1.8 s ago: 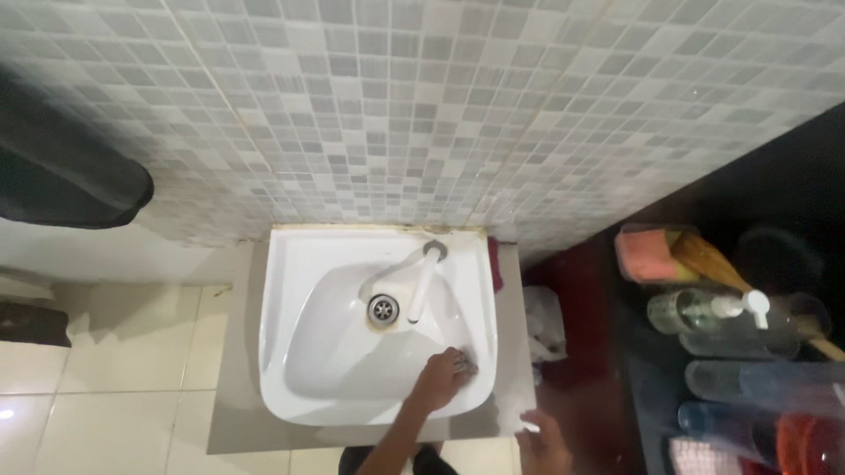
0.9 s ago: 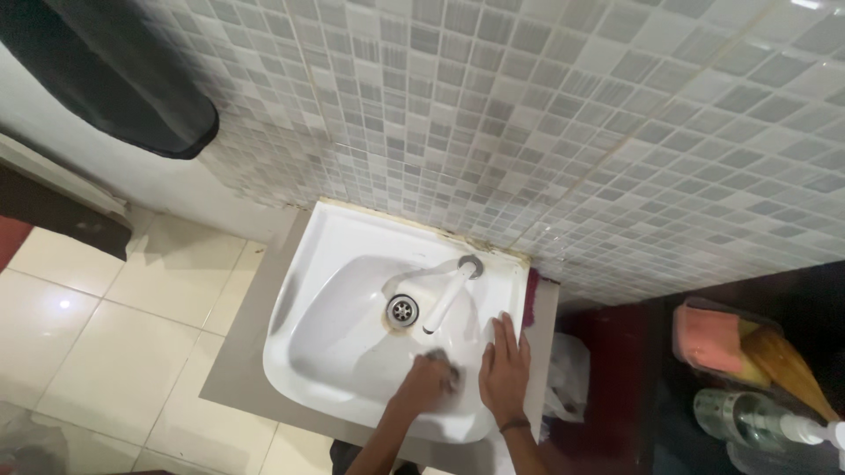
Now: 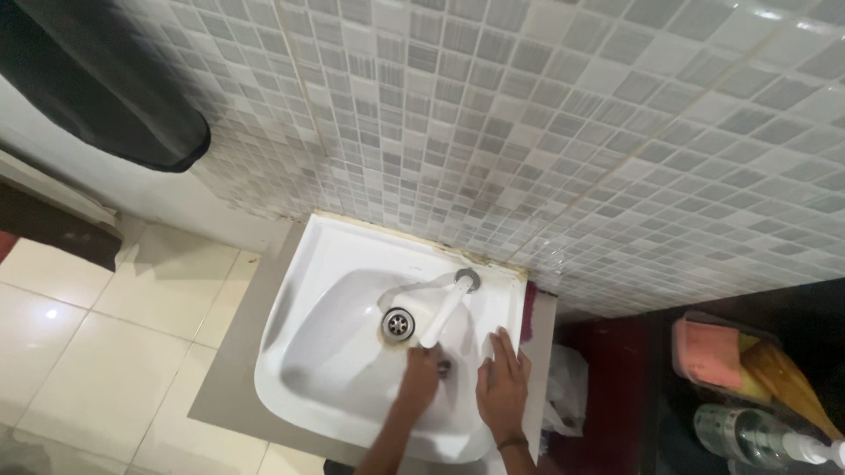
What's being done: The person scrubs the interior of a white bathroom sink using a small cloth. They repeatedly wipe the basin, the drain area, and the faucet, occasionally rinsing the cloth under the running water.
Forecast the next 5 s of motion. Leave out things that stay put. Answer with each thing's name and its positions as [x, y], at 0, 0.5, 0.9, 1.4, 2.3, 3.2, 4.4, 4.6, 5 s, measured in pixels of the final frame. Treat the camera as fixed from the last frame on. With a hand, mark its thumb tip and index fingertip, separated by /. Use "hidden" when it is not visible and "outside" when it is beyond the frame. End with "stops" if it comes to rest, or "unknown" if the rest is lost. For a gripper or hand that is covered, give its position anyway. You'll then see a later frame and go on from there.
small gray checked cloth: [441, 365] [435, 360] [434, 378] [449, 395] [448, 347] [441, 360] [451, 351] [454, 381] [439, 353]
left hand: [437, 363]/[440, 349] [434, 364]/[431, 349] [432, 387]/[433, 364] [444, 410]/[447, 386] [448, 358]/[441, 330] [443, 378]/[436, 353] [461, 370]/[450, 338] [453, 403]/[456, 369] [452, 375]/[448, 347]

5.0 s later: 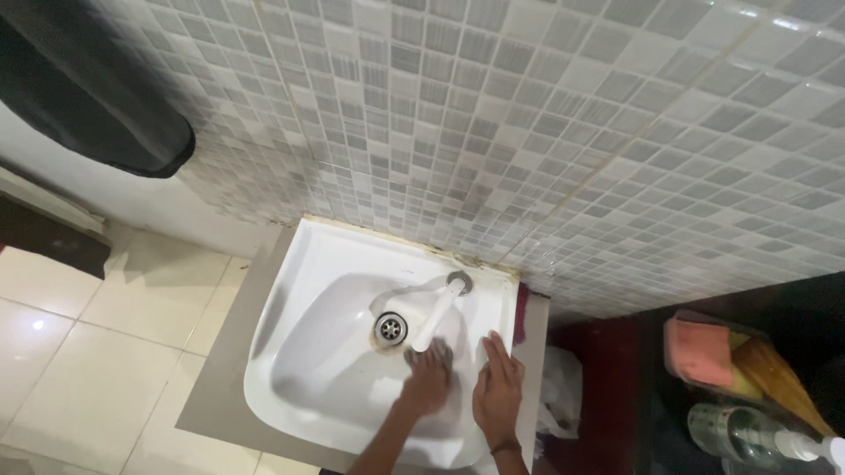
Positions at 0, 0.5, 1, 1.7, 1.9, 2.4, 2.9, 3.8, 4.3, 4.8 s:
small gray checked cloth: [433, 355] [467, 329] [484, 289] [488, 284] [484, 320] [476, 412] [472, 409] [514, 382] [471, 465] [486, 434]
left hand: [447, 377]/[443, 349] [482, 370]/[474, 332] [500, 321]/[497, 293] [494, 319]/[498, 291] [496, 359]/[495, 331] [479, 467]/[490, 425] [466, 446]/[480, 411] [504, 390]/[512, 383] [447, 424]/[449, 417] [399, 415]/[393, 417]
right hand: [489, 370]/[485, 340] [485, 367]/[496, 337] [506, 366]/[516, 341] [513, 364]/[521, 341] [512, 365]/[518, 345] [536, 421]/[525, 398] outside/[527, 461] outside [483, 456]/[491, 441] [485, 425]/[509, 411]

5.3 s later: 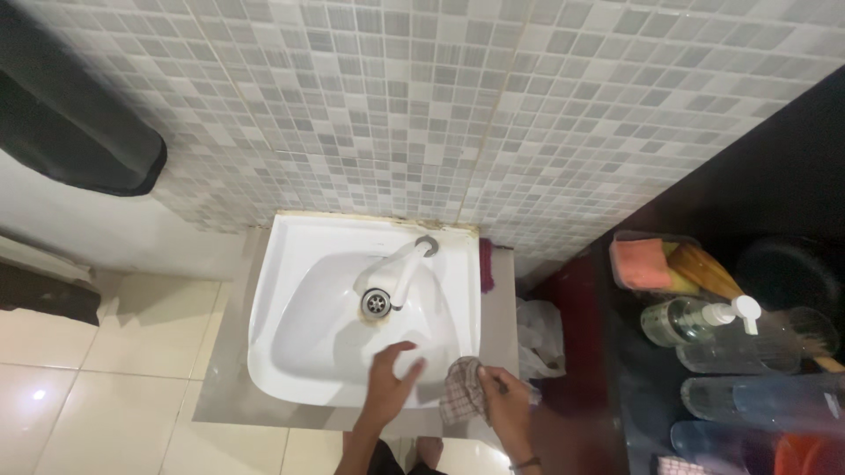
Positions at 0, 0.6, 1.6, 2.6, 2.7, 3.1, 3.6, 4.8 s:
small gray checked cloth: [463, 391] [460, 414] [446, 408] [370, 366] [363, 362] [351, 362] [312, 340] [359, 366]
left hand: [421, 363]/[413, 346] [453, 401]/[452, 379] [440, 403]/[430, 394] [362, 367]/[368, 356] [353, 363]/[355, 348] [345, 361]/[349, 355] [327, 344]/[318, 314] [353, 373]/[361, 370]
right hand: [481, 371]/[480, 371] [482, 397]/[477, 389] [458, 399]/[452, 395] [358, 366]/[361, 358] [353, 363]/[358, 357] [355, 355]/[363, 341] [331, 359]/[328, 344] [358, 365]/[361, 370]

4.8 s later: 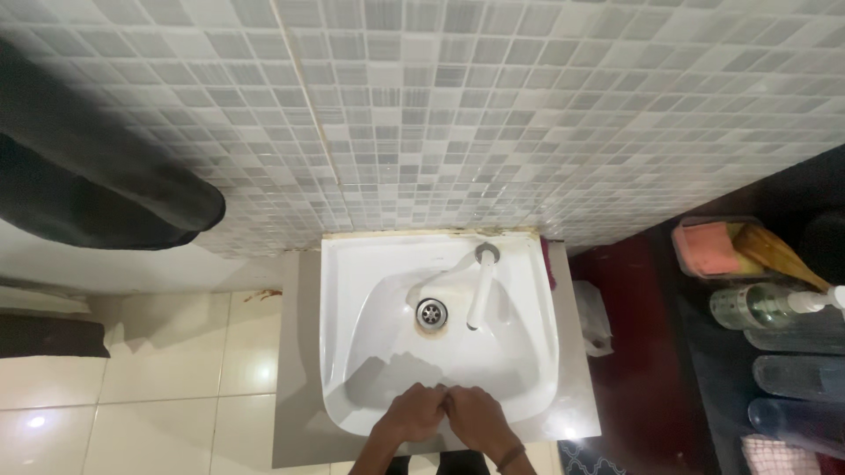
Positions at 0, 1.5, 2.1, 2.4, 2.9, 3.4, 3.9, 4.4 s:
small gray checked cloth: [444, 400] [462, 351] [509, 388] [491, 383] [510, 384] [500, 378] [498, 383] [505, 396]
left hand: [439, 408]/[442, 401] [472, 379]/[458, 339] [500, 397]/[498, 400] [480, 393]/[480, 385] [510, 395]/[503, 394] [506, 380]/[500, 377] [500, 376]/[492, 373] [501, 399]/[497, 383]
right hand: [447, 401]/[448, 404] [474, 368]/[460, 347] [518, 394]/[517, 394] [499, 387]/[489, 382] [521, 391]/[522, 389] [503, 385]/[498, 377] [501, 389]/[495, 381] [508, 399]/[505, 393]

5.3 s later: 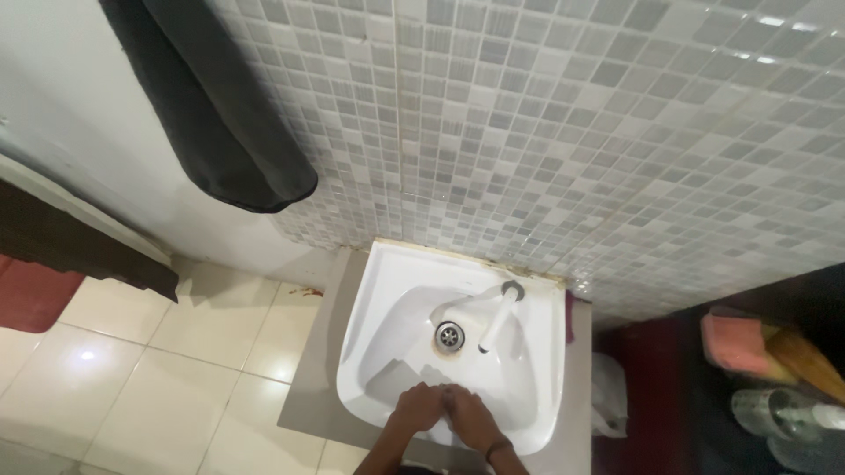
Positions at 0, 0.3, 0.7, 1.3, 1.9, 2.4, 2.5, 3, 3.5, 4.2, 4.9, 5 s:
small gray checked cloth: [446, 397] [437, 397] [429, 372] [432, 362] [441, 373] [455, 390] [457, 392] [441, 373] [441, 386] [447, 374] [452, 377] [458, 388]
left hand: [440, 401]/[437, 400] [432, 406]/[436, 398] [416, 395]/[426, 370] [420, 382]/[430, 356] [431, 399]/[438, 367] [450, 402]/[449, 393] [450, 402]/[451, 399] [438, 387]/[433, 384] [437, 398]/[430, 392] [437, 398]/[434, 388] [439, 396]/[438, 388] [446, 402]/[451, 388]
right hand: [448, 407]/[447, 393] [436, 412]/[434, 399] [413, 396]/[422, 363] [417, 387]/[426, 357] [426, 400]/[436, 367] [457, 410]/[454, 393] [459, 412]/[457, 393] [434, 383]/[434, 359] [437, 393]/[434, 384] [438, 393]/[436, 371] [444, 387]/[444, 372] [448, 397]/[445, 387]

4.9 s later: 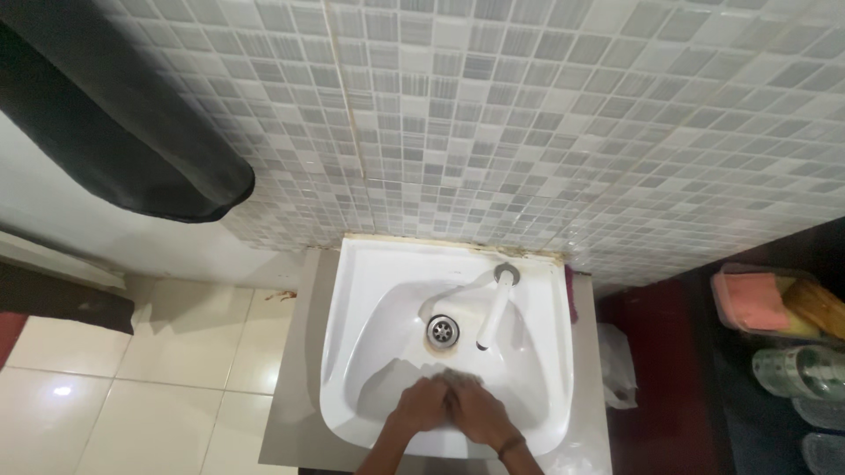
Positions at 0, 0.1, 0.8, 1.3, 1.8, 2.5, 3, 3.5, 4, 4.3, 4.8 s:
small gray checked cloth: [456, 383] [464, 395] [435, 383] [435, 381] [439, 379] [457, 372] [475, 375] [473, 324] [447, 316] [478, 335] [473, 329]
white swivel faucet spout: [495, 311] [495, 311] [495, 311] [496, 316] [511, 324] [504, 320] stops
left hand: [444, 405]/[442, 395] [453, 412]/[456, 394] [428, 409]/[422, 393] [426, 407]/[420, 380] [428, 408]/[423, 377] [442, 397]/[445, 371] [454, 386]/[465, 373] [437, 386]/[442, 373] stops
right hand: [449, 398]/[447, 379] [454, 409]/[450, 395] [431, 406]/[422, 378] [480, 342]/[475, 336] [513, 364]/[509, 356] [446, 401]/[449, 371] [457, 405]/[464, 375] [462, 353]/[467, 322] [450, 346]/[447, 313] [469, 366]/[475, 334] [459, 357]/[467, 326]

